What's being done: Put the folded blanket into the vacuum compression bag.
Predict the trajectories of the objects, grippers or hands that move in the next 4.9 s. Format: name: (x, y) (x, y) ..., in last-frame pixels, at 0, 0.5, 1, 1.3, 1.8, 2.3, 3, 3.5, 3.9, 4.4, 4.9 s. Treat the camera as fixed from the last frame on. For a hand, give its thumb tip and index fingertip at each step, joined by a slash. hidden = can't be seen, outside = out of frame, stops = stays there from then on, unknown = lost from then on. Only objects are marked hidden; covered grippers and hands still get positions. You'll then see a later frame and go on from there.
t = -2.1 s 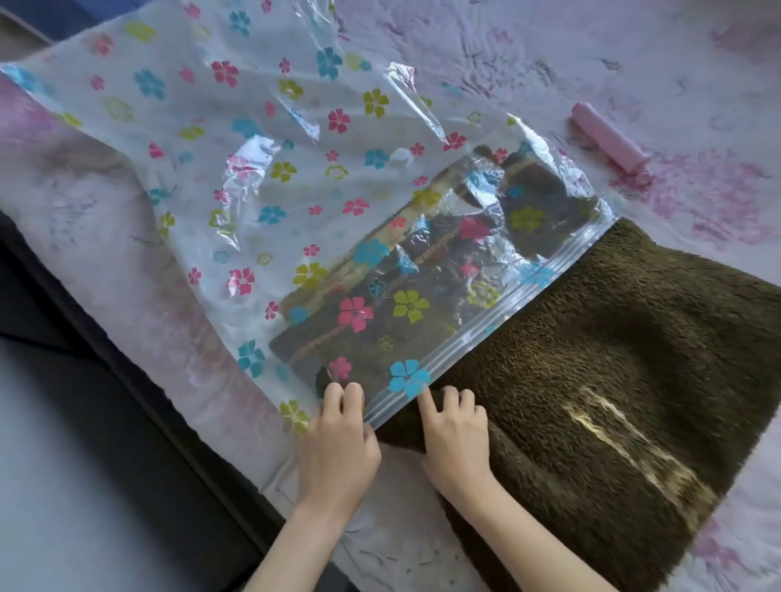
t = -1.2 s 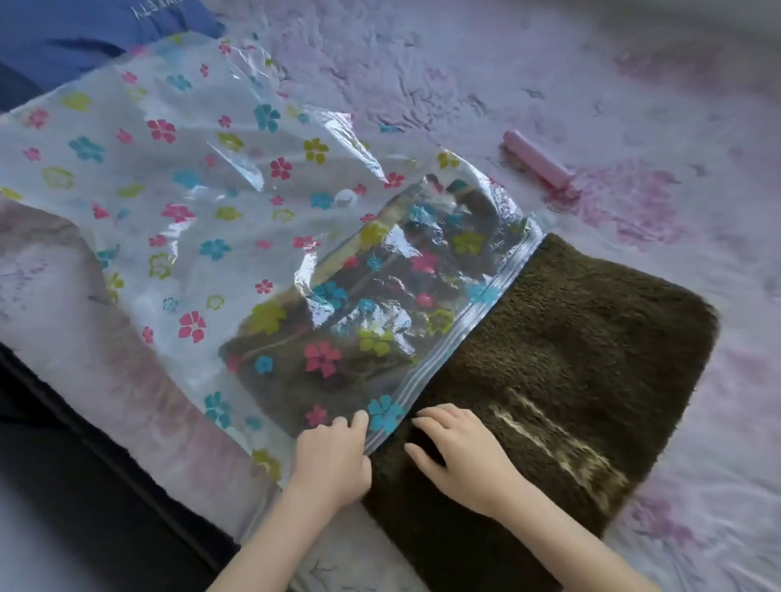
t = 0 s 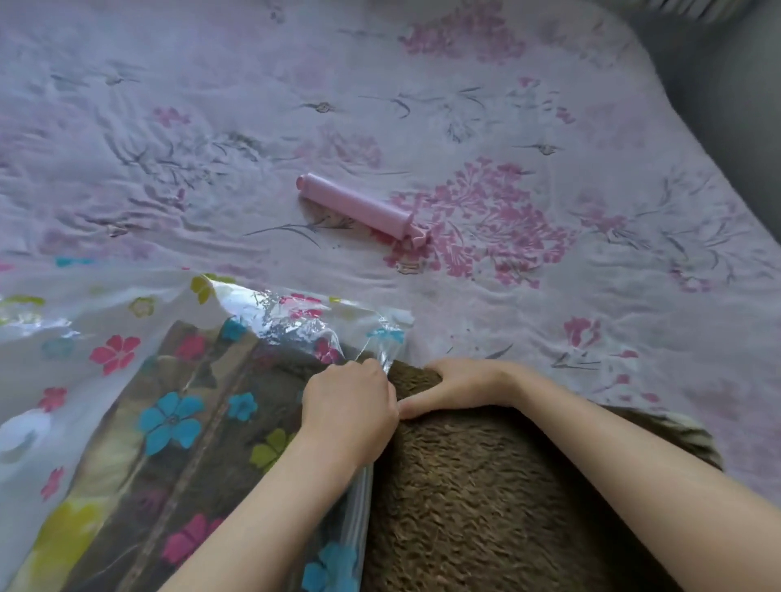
folded brown fleece blanket: (354, 537) (341, 541) outside outside outside outside outside outside outside outside outside
clear floral vacuum bag: (122, 452) (84, 467) outside outside outside outside hidden outside outside outside outside
left hand: (386, 369)/(370, 370) (435, 380)/(420, 386) outside outside outside outside unknown
right hand: (390, 417)/(408, 405) (394, 386)/(410, 397) (408, 475)/(415, 413) outside outside outside unknown

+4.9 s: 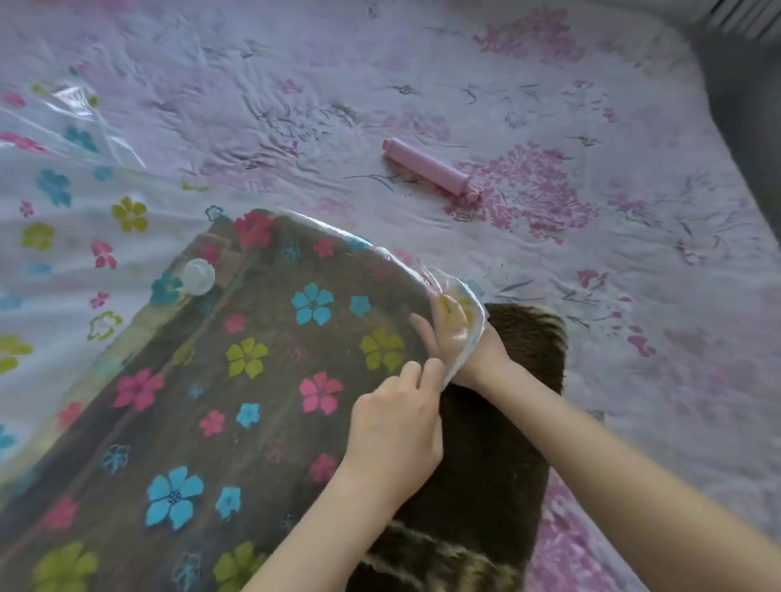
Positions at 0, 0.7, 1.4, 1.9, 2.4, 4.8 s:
folded brown fleece blanket: (275, 452) (314, 558) (308, 532) (276, 453) (272, 483) (188, 445)
clear floral vacuum bag: (146, 378) (124, 441) (136, 456) (91, 507) (90, 468) (149, 396)
left hand: (431, 414)/(433, 388) outside outside outside (393, 471)/(375, 446) (411, 442)/(426, 401)
right hand: (425, 330)/(424, 292) outside/(451, 569) outside outside (451, 467)/(478, 465) (428, 313)/(427, 304)

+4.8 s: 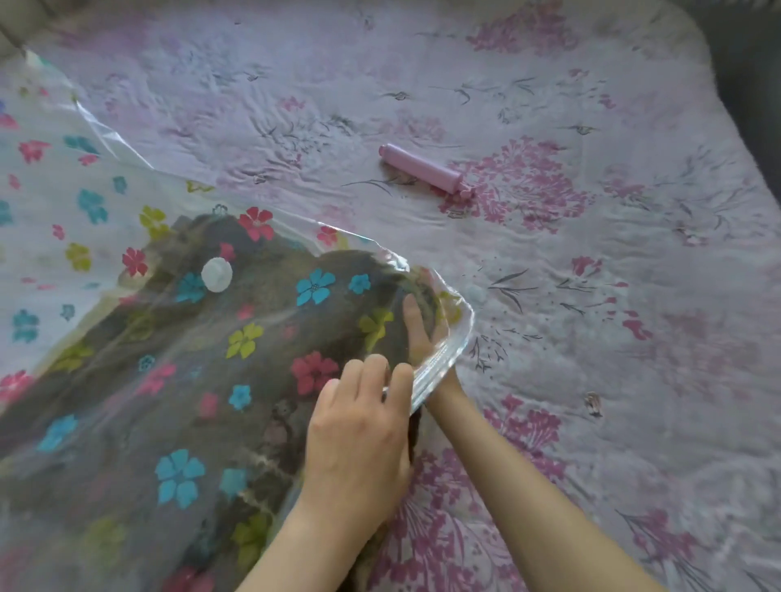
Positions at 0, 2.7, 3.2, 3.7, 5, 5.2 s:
folded brown fleece blanket: (195, 421) hidden hidden (105, 362) stops
clear floral vacuum bag: (159, 378) (100, 441) (91, 352) (116, 364) (135, 415) (132, 415)
left hand: (384, 416)/(396, 380) (366, 375)/(368, 348) (405, 306)/(415, 310) (350, 389)/(368, 350) outside outside

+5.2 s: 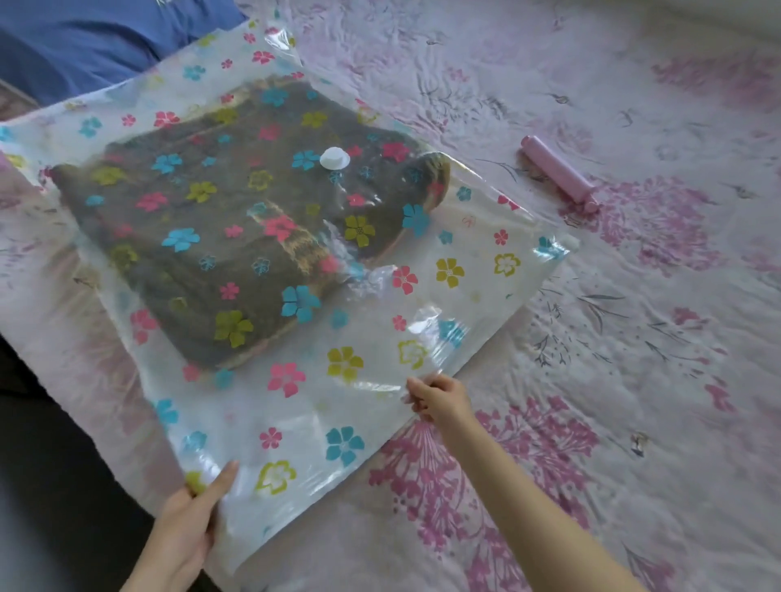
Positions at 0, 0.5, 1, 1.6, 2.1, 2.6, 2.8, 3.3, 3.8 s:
folded brown fleece blanket: (250, 214) (250, 214) (250, 214) (272, 298) (293, 281) (312, 267) (318, 260) (321, 243) (321, 243)
clear floral vacuum bag: (269, 250) (315, 332) (339, 322) (339, 287) (353, 253) (357, 269) (361, 266) (341, 270) (342, 282)
left hand: (241, 470)/(243, 462) outside (329, 463)/(325, 479) (437, 296)/(422, 251) (382, 210)/(356, 182) (386, 244)/(363, 210) (394, 255)/(365, 216) (459, 295)/(443, 249) (474, 330)/(466, 292)
right hand: (409, 382)/(410, 391) (566, 440)/(575, 461) (459, 469)/(438, 440) (428, 300)/(422, 299) (426, 250)/(439, 255) (467, 235)/(468, 236) (464, 226)/(463, 228) (627, 329)/(563, 327) (532, 381)/(529, 385)

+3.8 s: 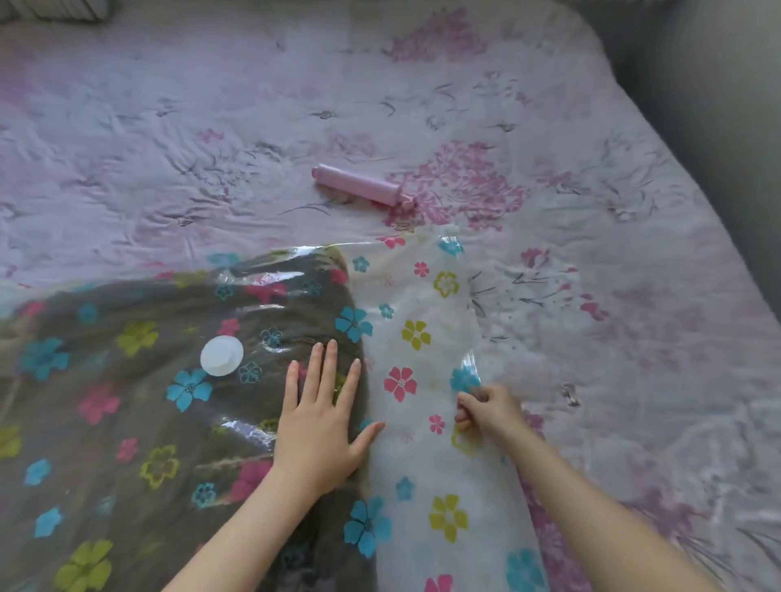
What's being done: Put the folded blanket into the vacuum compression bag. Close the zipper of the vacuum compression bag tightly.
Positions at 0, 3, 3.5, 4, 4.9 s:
clear floral vacuum bag: (207, 452) (210, 439) (216, 421) (265, 376) (379, 327)
left hand: (377, 414)/(348, 371) (392, 382)/(392, 323) (331, 379)/(281, 338) (371, 308)/(342, 277) (441, 228)/(437, 239)
right hand: (459, 401)/(459, 411) (464, 340)/(435, 358) (456, 324)/(456, 337) (456, 274)/(468, 279) (450, 231)/(441, 238)

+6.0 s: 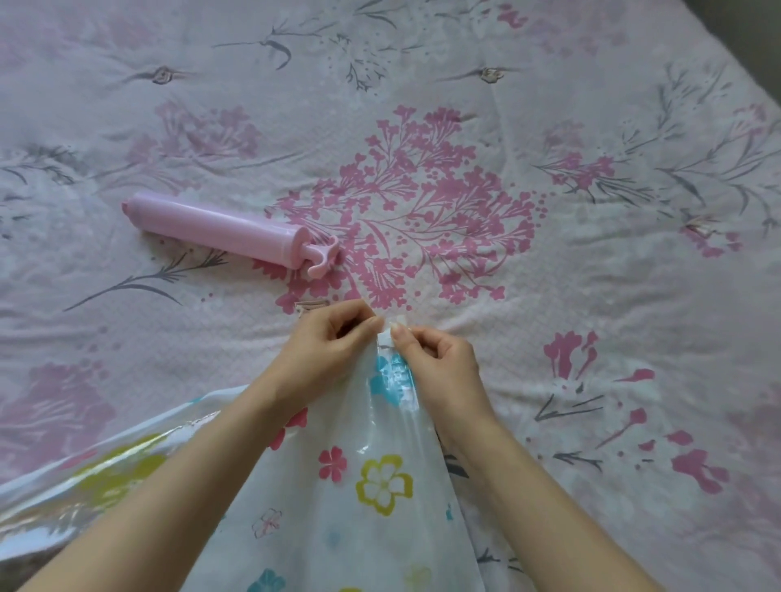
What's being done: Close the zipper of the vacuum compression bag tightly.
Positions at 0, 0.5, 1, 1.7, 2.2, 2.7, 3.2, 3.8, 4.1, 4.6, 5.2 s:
clear floral vacuum bag: (299, 500) (302, 495) (301, 501) (281, 567) outside (269, 572) (265, 567) outside outside outside outside
small white zipper slider: (388, 337) (398, 340) (402, 342) (421, 421) (421, 421) (424, 426) (414, 447) (432, 460) (445, 485) outside outside
left hand: (383, 318)/(376, 342) (403, 319)/(407, 327) (393, 322)/(395, 332) (395, 318)/(394, 329) (367, 341)/(346, 326) (381, 377)/(427, 327) (389, 372)/(422, 315) (394, 386)/(381, 394) (368, 368)/(376, 390) (396, 336)/(384, 341) (445, 521)/(434, 520)
right hand: (390, 322)/(386, 348) (392, 328)/(387, 351) (384, 335)/(385, 358) (410, 463)/(412, 474) (429, 457)/(436, 468) (393, 391)/(413, 427) (392, 410)/(397, 431) (390, 403)/(404, 441) (402, 428)/(402, 453) (444, 579)/outside outside

